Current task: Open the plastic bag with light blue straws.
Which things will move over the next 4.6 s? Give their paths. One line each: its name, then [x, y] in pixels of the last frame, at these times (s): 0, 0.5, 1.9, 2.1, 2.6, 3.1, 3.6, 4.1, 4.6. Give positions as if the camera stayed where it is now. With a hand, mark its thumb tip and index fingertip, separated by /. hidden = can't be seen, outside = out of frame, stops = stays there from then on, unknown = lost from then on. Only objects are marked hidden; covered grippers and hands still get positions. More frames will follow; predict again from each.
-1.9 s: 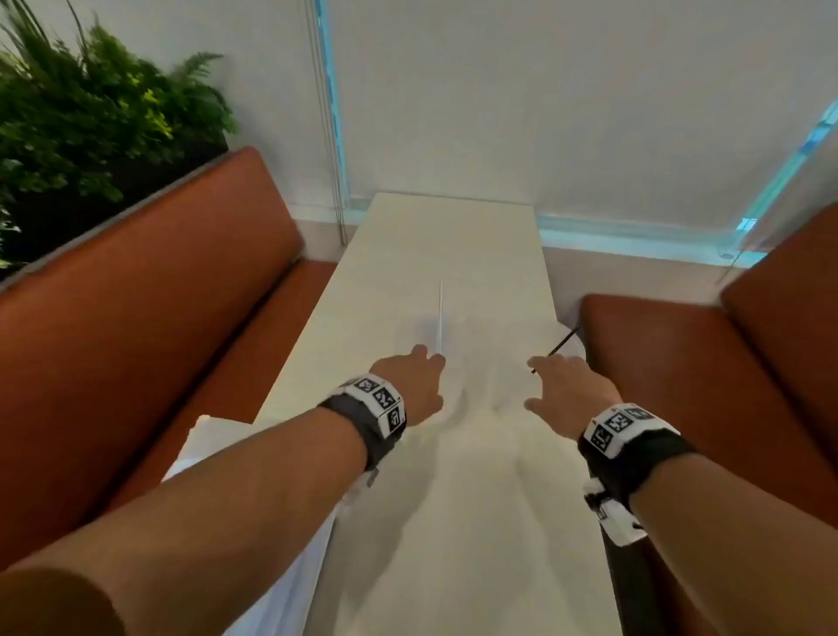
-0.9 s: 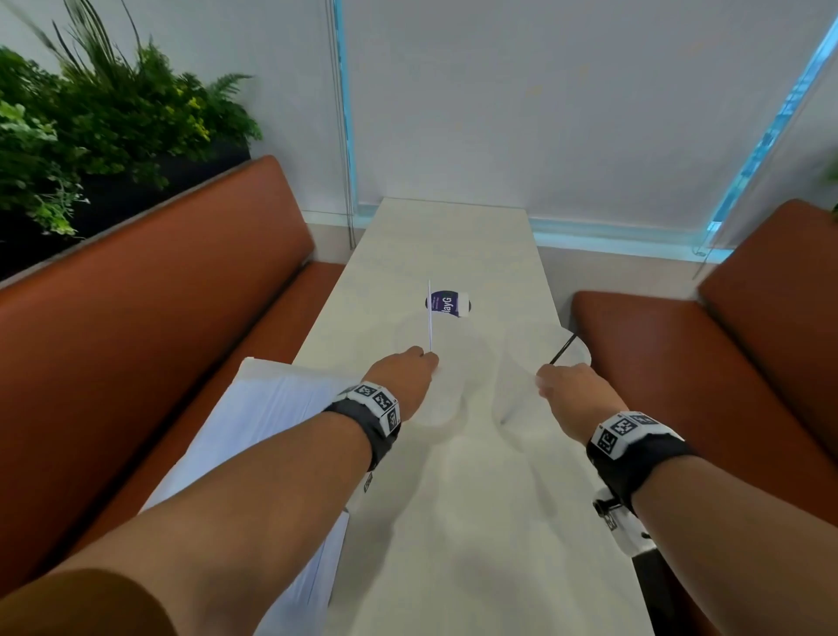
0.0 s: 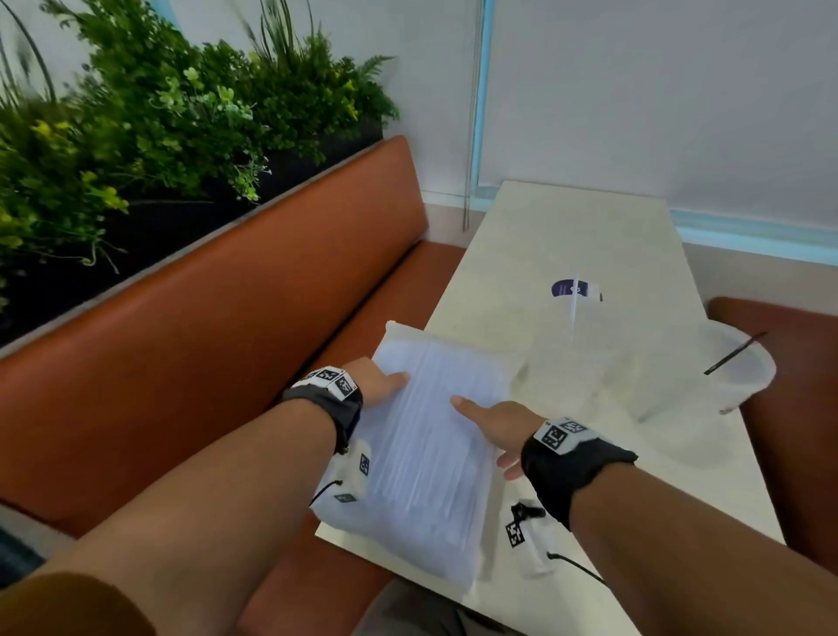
plastic bag of light blue straws: [422, 446] [470, 365] [637, 433] [629, 432] [637, 439] [651, 443] [618, 415] [615, 429] [627, 438]
left hand: [409, 375]/[372, 375] [456, 313]/[442, 291] [562, 276]/[573, 267] [547, 269]/[558, 263] [555, 277]/[570, 284] [586, 275]/[604, 283] [504, 263]/[518, 268] [547, 248]/[540, 278] [578, 309]/[590, 301]
right hand: [455, 396]/[483, 426] [492, 357]/[504, 325] [610, 289]/[599, 274] [604, 276]/[589, 278] [600, 269]/[586, 277] [620, 268]/[605, 280] [835, 320]/[824, 328] [705, 332]/[703, 355] [690, 330]/[749, 368]

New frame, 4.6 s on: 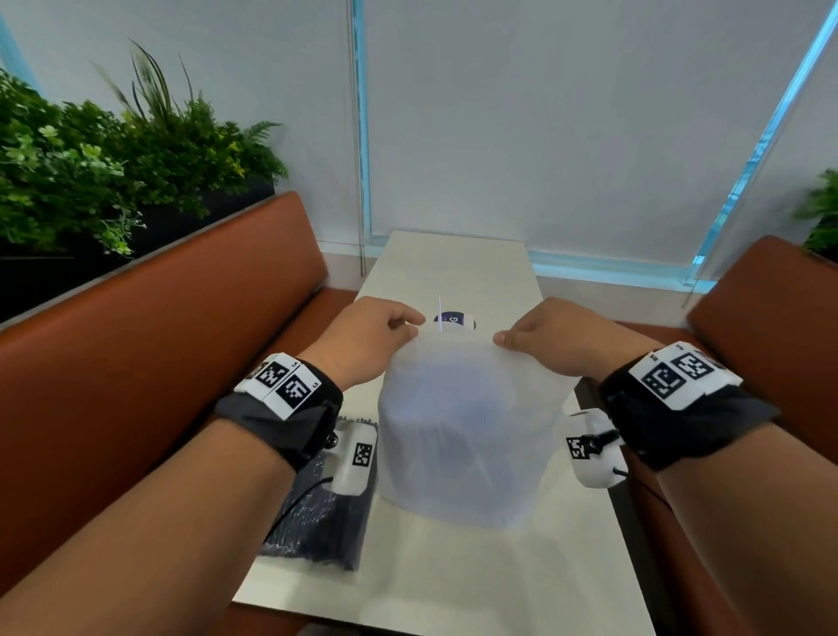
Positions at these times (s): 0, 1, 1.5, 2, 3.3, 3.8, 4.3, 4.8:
left hand: [414, 326]/[424, 319] [417, 347]/[421, 360] [417, 371]/[427, 378] [438, 341]/[443, 342] [434, 377]/[422, 375] [455, 408]/[426, 392] [440, 435]/[429, 429] [443, 466]/[429, 457]
right hand: [492, 333]/[532, 356] [500, 358]/[501, 378] [473, 360]/[476, 377] [503, 399]/[496, 401] [490, 411]/[513, 374] [513, 401]/[519, 371] [510, 441]/[521, 425] [497, 445]/[521, 463]

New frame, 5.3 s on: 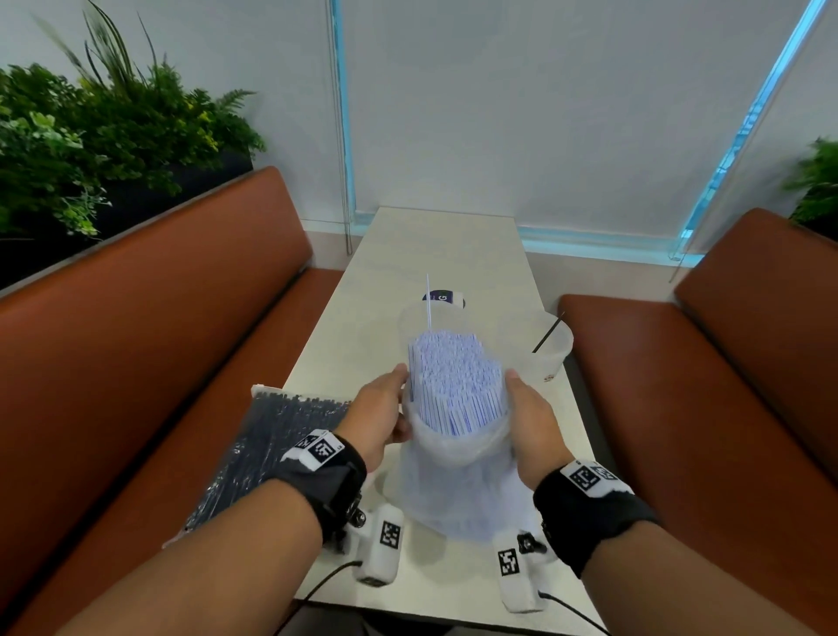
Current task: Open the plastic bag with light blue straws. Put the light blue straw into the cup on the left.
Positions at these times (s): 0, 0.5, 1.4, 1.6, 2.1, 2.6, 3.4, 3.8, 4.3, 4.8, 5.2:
plastic bag of light blue straws: [458, 430] [456, 424] [462, 421] [452, 412] [488, 478] [487, 468] [485, 465] [480, 463] [469, 455] stops
bunch of light blue straws: hidden hidden hidden hidden hidden hidden [467, 429] [440, 409] [383, 371] [424, 341] [431, 264]
left hand: [403, 364]/[416, 389] [425, 365]/[438, 376] [464, 455]/[444, 380] [462, 422]/[437, 382] [455, 498]/[425, 521] [470, 450]/[454, 449] [458, 424]/[464, 406] [402, 393]/[417, 391] [356, 372]/[359, 366] [435, 347]/[432, 341] [454, 252]/[444, 250]
right hand: [507, 373]/[490, 382] [495, 353]/[485, 363] [521, 382]/[511, 401] [481, 424]/[483, 406] [478, 454]/[477, 413] [502, 434]/[474, 423] [495, 412]/[475, 404] [497, 409]/[480, 405] [489, 331]/[471, 337] [505, 307]/[474, 318] [500, 306]/[457, 322]

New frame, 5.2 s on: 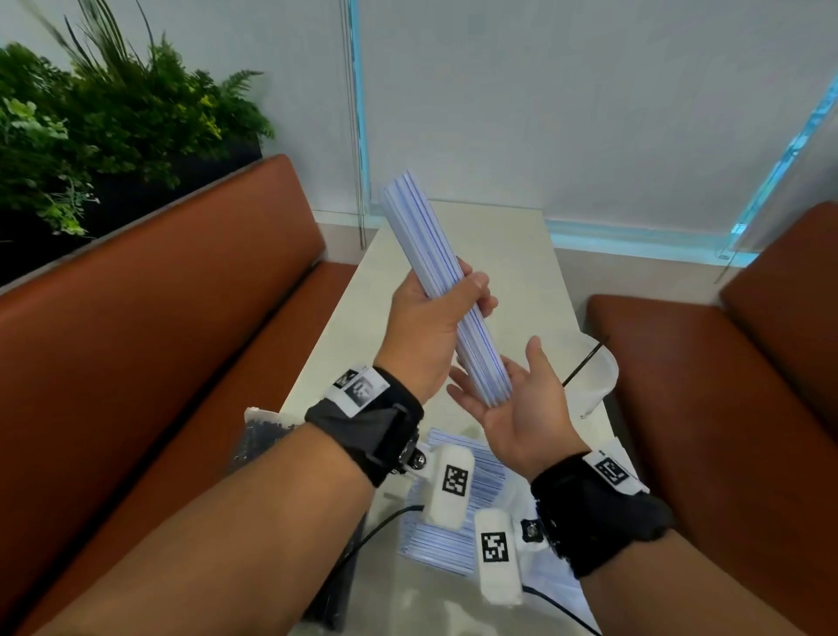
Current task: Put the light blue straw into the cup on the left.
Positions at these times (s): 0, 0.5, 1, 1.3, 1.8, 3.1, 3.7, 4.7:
plastic bag of light blue straws: [491, 505] [491, 505] [491, 505] [491, 505] [491, 505] [507, 526] [486, 504] [486, 504]
bunch of light blue straws: [448, 288] [435, 282] [399, 249] [411, 316] [451, 327] stops
bunch of light blue straws: hidden hidden hidden hidden hidden [487, 470] [377, 414] [421, 274]
left hand: [477, 278]/[464, 275] [468, 285]/[458, 284] [412, 225]/[404, 226] [420, 293]/[412, 305] [446, 319]/[403, 301] [469, 461]/[478, 443] [345, 411]/[347, 408] [447, 251]/[434, 245]
right hand: [532, 339]/[478, 354] [445, 385]/[456, 371] [438, 390]/[450, 370] [444, 384]/[453, 386] [442, 377]/[449, 377] [521, 440]/[518, 441] [499, 398]/[508, 424] [524, 343]/[465, 363]

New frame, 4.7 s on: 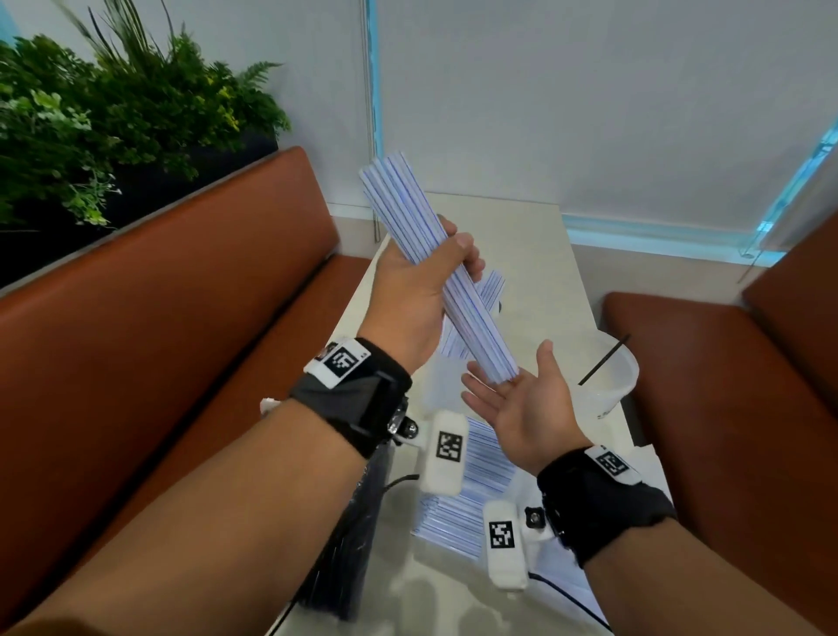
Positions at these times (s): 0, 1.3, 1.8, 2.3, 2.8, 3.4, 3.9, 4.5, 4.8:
plastic bag of light blue straws: [491, 496] [491, 496] [491, 496] [491, 496] [518, 529] [517, 509] [499, 498] stops
bunch of light blue straws: [440, 269] [423, 268] [457, 311] [457, 311] [457, 311] [457, 311] [457, 311] [457, 311] hidden
bunch of light blue straws: hidden hidden hidden hidden [506, 469] [475, 438] [395, 391] [455, 342] [428, 287]
left hand: [468, 246]/[455, 240] [437, 253]/[433, 261] [472, 324]/[431, 281] [496, 426]/[490, 414] [503, 480]/[502, 452] [443, 437]/[449, 422] [360, 393]/[362, 389] [458, 358]/[451, 354] [460, 271]/[447, 270]
right hand: [543, 340]/[482, 359] [463, 372]/[463, 371] [460, 367]/[463, 366] [502, 415]/[534, 412] [535, 438]/[537, 439] [539, 426]/[525, 417] [517, 345]/[493, 359] [545, 343]/[504, 362] [529, 349]/[479, 368]

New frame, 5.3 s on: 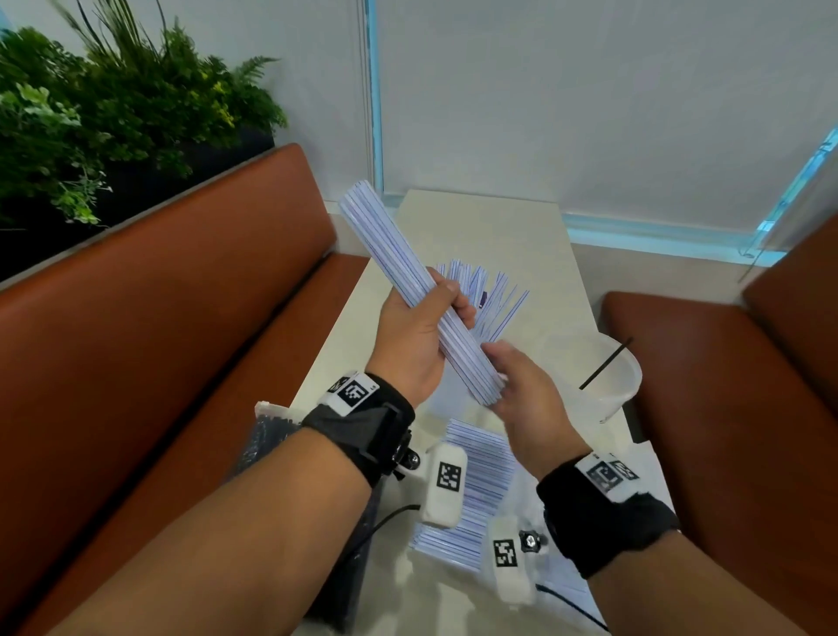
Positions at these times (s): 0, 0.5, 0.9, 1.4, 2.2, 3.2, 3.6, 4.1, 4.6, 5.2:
plastic bag of light blue straws: [500, 505] [500, 505] [500, 505] [500, 505] [516, 529] [514, 508] [496, 515] stops
bunch of light blue straws: [426, 294] [443, 282] [418, 274] [461, 313] hidden hidden hidden hidden hidden hidden
bunch of light blue straws: hidden hidden hidden hidden [503, 465] [462, 436] [400, 408] [436, 404] [454, 307] [454, 295]
left hand: [459, 291]/[448, 293] [456, 252]/[454, 258] [436, 256]/[433, 265] [473, 333]/[451, 304] [497, 473]/[494, 455] [429, 439]/[437, 429] [364, 409]/[369, 405] [461, 412]/[464, 401] [479, 284]/[469, 275] [482, 301]/[472, 290]
right hand: [492, 342]/[473, 348] [448, 373]/[473, 382] [455, 377]/[468, 378] [455, 375]/[462, 371] [522, 461]/[533, 455] [526, 431]/[519, 429] [519, 396]/[519, 412] [507, 367]/[485, 383] [533, 349]/[484, 362] [448, 388]/[464, 389]

